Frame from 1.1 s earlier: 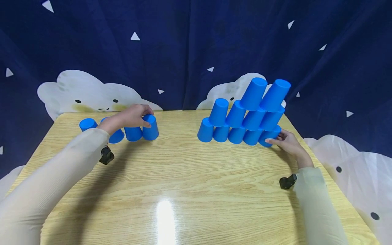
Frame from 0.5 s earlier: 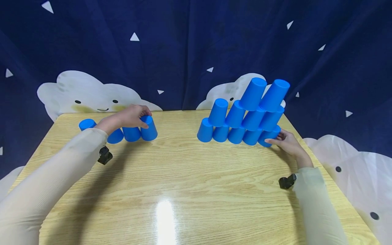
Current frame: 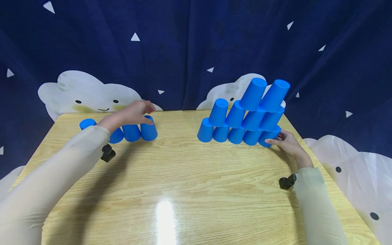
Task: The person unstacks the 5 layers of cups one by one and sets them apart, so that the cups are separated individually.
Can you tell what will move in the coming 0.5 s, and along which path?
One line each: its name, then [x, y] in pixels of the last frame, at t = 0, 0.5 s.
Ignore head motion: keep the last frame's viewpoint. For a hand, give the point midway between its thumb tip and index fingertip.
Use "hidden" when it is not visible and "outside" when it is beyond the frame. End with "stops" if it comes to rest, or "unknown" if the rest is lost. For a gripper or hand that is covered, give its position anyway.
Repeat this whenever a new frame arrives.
left hand: [156, 117] [179, 108]

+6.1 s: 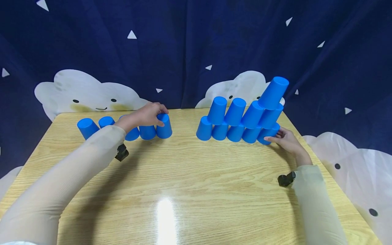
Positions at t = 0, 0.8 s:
left hand: [168, 119] [187, 103]

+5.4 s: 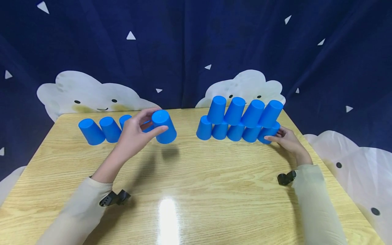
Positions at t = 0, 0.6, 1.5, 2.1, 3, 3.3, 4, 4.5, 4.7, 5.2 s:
blue plastic cup: [164, 127] [116, 139] [84, 145] stops
left hand: [165, 118] [115, 129] [81, 137] [74, 130] [140, 113] [169, 110] [214, 103] [221, 102] [222, 102] [218, 101]

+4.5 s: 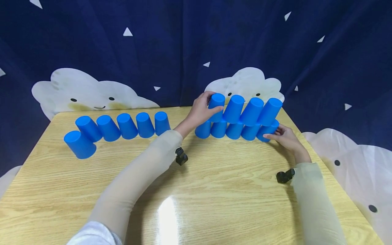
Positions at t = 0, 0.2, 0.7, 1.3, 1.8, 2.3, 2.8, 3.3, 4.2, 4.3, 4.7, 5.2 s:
blue plastic cup: [216, 108] [216, 108] [212, 107] [190, 114] [169, 122] [142, 131] [114, 136] [104, 142] stops
left hand: [220, 100] [221, 100] [217, 99] [194, 106] [173, 115] [143, 124] [113, 127] [103, 132] [101, 128] [103, 126] [125, 120] [171, 111]

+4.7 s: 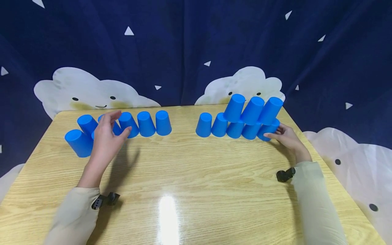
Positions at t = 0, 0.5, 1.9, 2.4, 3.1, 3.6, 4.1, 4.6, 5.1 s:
blue plastic cup: [235, 108] [235, 108] [235, 108] [232, 107] [217, 114] [200, 123] [182, 134] [167, 138] [143, 138]
left hand: [127, 119] [172, 110] [241, 99] [237, 97] [221, 105] [203, 114] [184, 126] [168, 131] [142, 131]

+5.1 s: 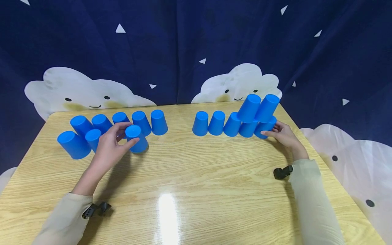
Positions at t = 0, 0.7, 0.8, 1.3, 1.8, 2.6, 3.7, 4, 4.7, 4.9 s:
blue plastic cup: [137, 139] [123, 140] stops
left hand: [137, 132] [123, 132] [122, 132] [121, 131] [132, 122] [190, 110] [250, 97] [255, 97] stops

